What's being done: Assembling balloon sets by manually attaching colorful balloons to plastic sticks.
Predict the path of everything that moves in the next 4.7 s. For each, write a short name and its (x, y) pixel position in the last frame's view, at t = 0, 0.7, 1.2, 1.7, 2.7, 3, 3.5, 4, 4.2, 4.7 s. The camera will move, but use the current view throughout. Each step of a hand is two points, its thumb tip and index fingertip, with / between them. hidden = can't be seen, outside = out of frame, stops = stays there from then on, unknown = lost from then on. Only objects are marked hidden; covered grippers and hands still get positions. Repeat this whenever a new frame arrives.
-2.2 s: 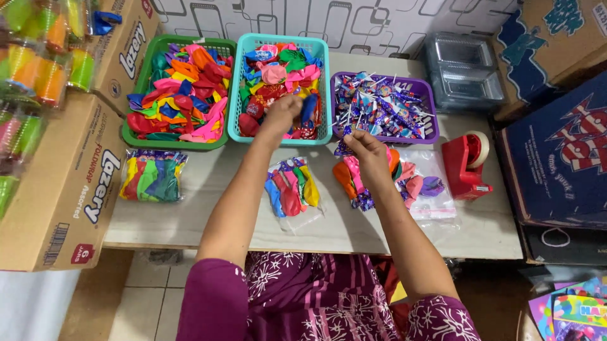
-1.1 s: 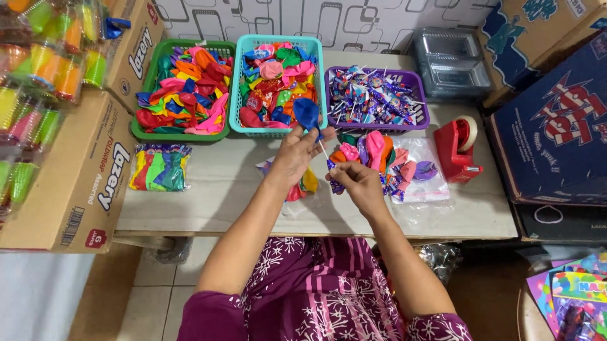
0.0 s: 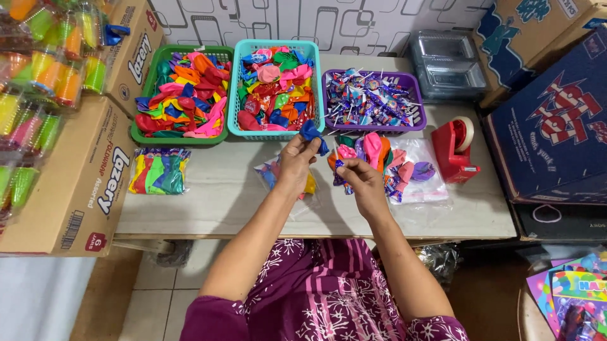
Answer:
dark blue balloon: (312, 134) (316, 140) (319, 141) (308, 134) (316, 138) (316, 136) (313, 137) (323, 134) (323, 135) (341, 127)
purple-wrapped lollipop stick: (340, 170) (330, 159) (330, 160) (336, 169) (332, 166) (333, 168) (331, 171) (336, 171) (335, 171) (344, 173)
left hand: (319, 138)/(317, 139) (328, 149)/(327, 147) (330, 151)/(328, 149) (317, 137)/(314, 135) (326, 149)/(316, 141) (331, 154)/(320, 143) (333, 156)/(320, 144) (331, 161)/(329, 157) (329, 160)/(329, 160) (336, 164)/(336, 162)
right hand: (339, 168)/(339, 164) (329, 160)/(328, 156) (328, 161)/(327, 157) (334, 171)/(333, 166) (334, 170)/(337, 162) (332, 167)/(342, 158) (329, 165)/(338, 153) (338, 165)/(340, 161) (338, 168)/(341, 161) (344, 163)/(348, 157)

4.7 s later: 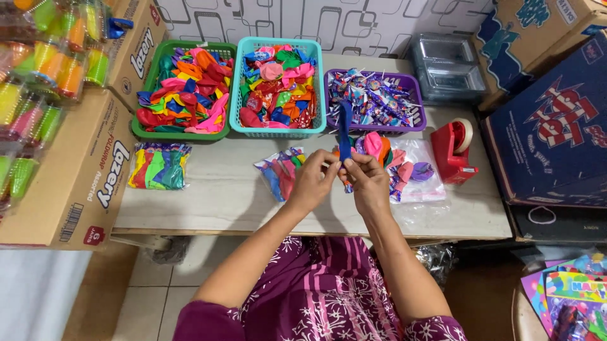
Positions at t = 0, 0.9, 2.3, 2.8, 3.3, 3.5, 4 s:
dark blue balloon: (344, 125) (361, 162) (402, 146) (396, 150) stops
purple-wrapped lollipop stick: (345, 170) (349, 189) (393, 181) hidden hidden hidden hidden
purple-wrapped lollipop stick: hidden hidden hidden (380, 102) (370, 107) (361, 112) (334, 126)
left hand: (338, 162)/(338, 159) (348, 187)/(345, 185) (373, 153)/(373, 144) (357, 116)/(361, 105) (362, 111)/(358, 101) (357, 116)/(356, 111) (294, 108)/(295, 106)
right hand: (346, 161)/(350, 156) (354, 190)/(356, 192) (396, 162)/(393, 156) (381, 109)/(382, 98) (376, 114)/(378, 103) (365, 116)/(366, 107) (332, 121)/(331, 118)

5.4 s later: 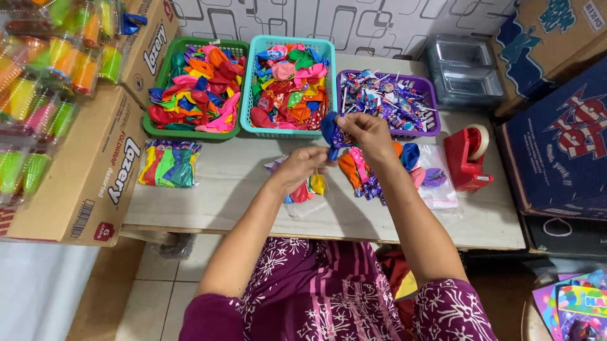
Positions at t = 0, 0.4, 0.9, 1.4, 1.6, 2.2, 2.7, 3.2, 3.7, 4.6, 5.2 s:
dark blue balloon: (330, 132) (338, 128) (317, 134) (317, 136) (316, 136) (322, 138) (328, 140) (333, 136) (344, 130) (360, 135) (367, 143)
purple-wrapped lollipop stick: (340, 130) (349, 120) (353, 145) (341, 175) (341, 178) (339, 173) (342, 171) (344, 177) (351, 174) (360, 177) (356, 179)
left hand: (327, 156)/(334, 152) (338, 156)/(345, 161) (322, 136)/(330, 128) (328, 137)/(338, 137) (326, 138)/(336, 137) (336, 148)/(335, 134) (338, 158)/(333, 137) (344, 167)/(337, 148) (347, 163)/(345, 159) (358, 174)/(353, 158) (352, 172)/(350, 166)
right hand: (335, 119)/(335, 120) (347, 112)/(346, 113) (350, 144)/(351, 138) (337, 170)/(337, 162) (337, 174)/(337, 164) (339, 175)/(338, 160) (342, 170)/(350, 157) (342, 174)/(346, 155) (351, 168)/(356, 161) (366, 165)/(365, 166) (361, 170)/(361, 170)

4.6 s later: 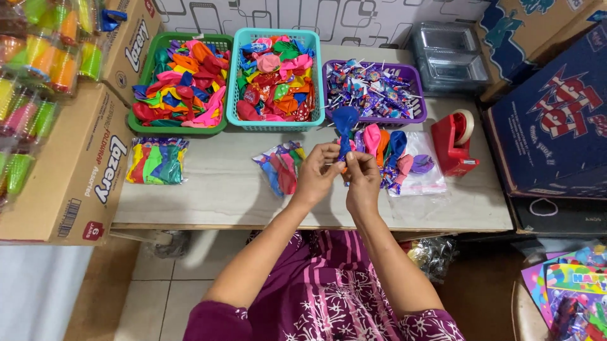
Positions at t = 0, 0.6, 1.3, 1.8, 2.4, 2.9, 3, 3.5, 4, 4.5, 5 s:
dark blue balloon: (344, 124) (352, 132) (391, 153) (384, 145) stops
purple-wrapped lollipop stick: (345, 166) (342, 168) (368, 178) (372, 175) hidden hidden hidden hidden hidden hidden hidden
purple-wrapped lollipop stick: hidden hidden hidden hidden hidden hidden hidden (348, 110) (313, 113) (310, 106) (295, 94)
left hand: (343, 163)/(337, 147) (338, 162)/(336, 156) (366, 168)/(366, 165) (368, 154)/(375, 141) (350, 120)/(359, 113) (344, 119)/(352, 110) (343, 117)/(349, 107) (342, 105)/(341, 103) (262, 93)/(264, 88) (248, 79)/(252, 75) (291, 109)/(295, 117)
right hand: (350, 154)/(350, 154) (346, 159)/(345, 158) (379, 172)/(375, 175) (382, 164)/(386, 159) (381, 109)/(380, 106) (373, 108)/(369, 104) (382, 106)/(379, 99) (352, 115)/(355, 106) (313, 111)/(313, 110) (311, 107)/(310, 105) (297, 99)/(298, 96)

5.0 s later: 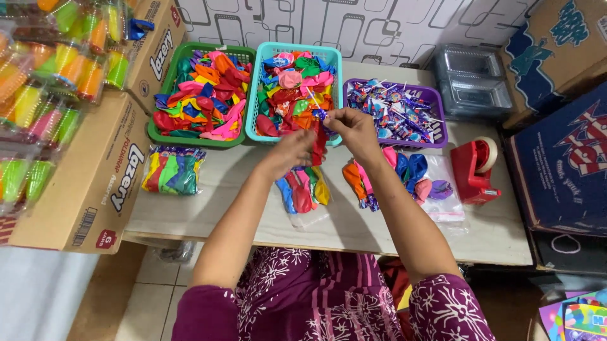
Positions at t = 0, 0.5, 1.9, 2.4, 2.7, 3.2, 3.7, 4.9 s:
red balloon: (319, 144) (306, 137) (320, 144) (322, 145) (324, 146) (338, 145) (347, 148) (346, 153)
purple-wrapped lollipop stick: (321, 116) (344, 154) (338, 182) (341, 180) (340, 183) (345, 181) (348, 185) (341, 184)
left hand: (315, 130)/(318, 136) (312, 142)/(312, 132) (330, 154)/(325, 139) (334, 166)/(326, 144) (336, 169)/(328, 151) (335, 174)/(334, 168) (345, 178)/(345, 177) (338, 180)/(337, 174)
right hand: (323, 121)/(324, 117) (346, 156)/(347, 152) (339, 180)/(345, 167) (344, 181)/(351, 165) (341, 183)/(347, 165) (349, 178)/(350, 168) (354, 176)/(355, 171) (347, 174)/(351, 174)

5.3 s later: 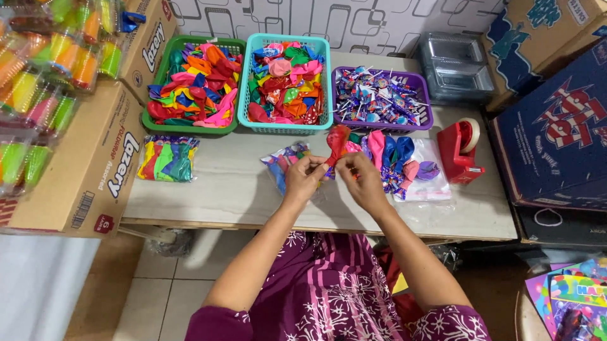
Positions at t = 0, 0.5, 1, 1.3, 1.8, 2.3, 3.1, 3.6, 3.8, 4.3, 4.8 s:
red balloon: (337, 142) (334, 165) (319, 181) (312, 187) (325, 217) (305, 203) hidden hidden hidden (290, 178) (290, 178)
purple-wrapped lollipop stick: (328, 171) (309, 167) (301, 163) (300, 161) (309, 191) hidden hidden hidden hidden hidden hidden
left hand: (326, 165)/(327, 161) (320, 167)/(319, 159) (298, 168)/(290, 138) (294, 167)/(291, 154) (302, 199)/(291, 175) (296, 187)/(298, 173) (297, 181)/(300, 169) (294, 184)/(294, 169) (302, 186)/(305, 171) (359, 180)/(366, 167) (380, 166)/(383, 154)
right hand: (338, 166)/(340, 165) (344, 164)/(339, 161) (328, 180)/(327, 175) (323, 190)/(323, 184) (331, 217)/(331, 214) (311, 207)/(314, 202) (296, 180)/(296, 185) (293, 185)/(293, 182) (312, 192)/(311, 187) (385, 181)/(383, 175) (395, 151)/(397, 145)

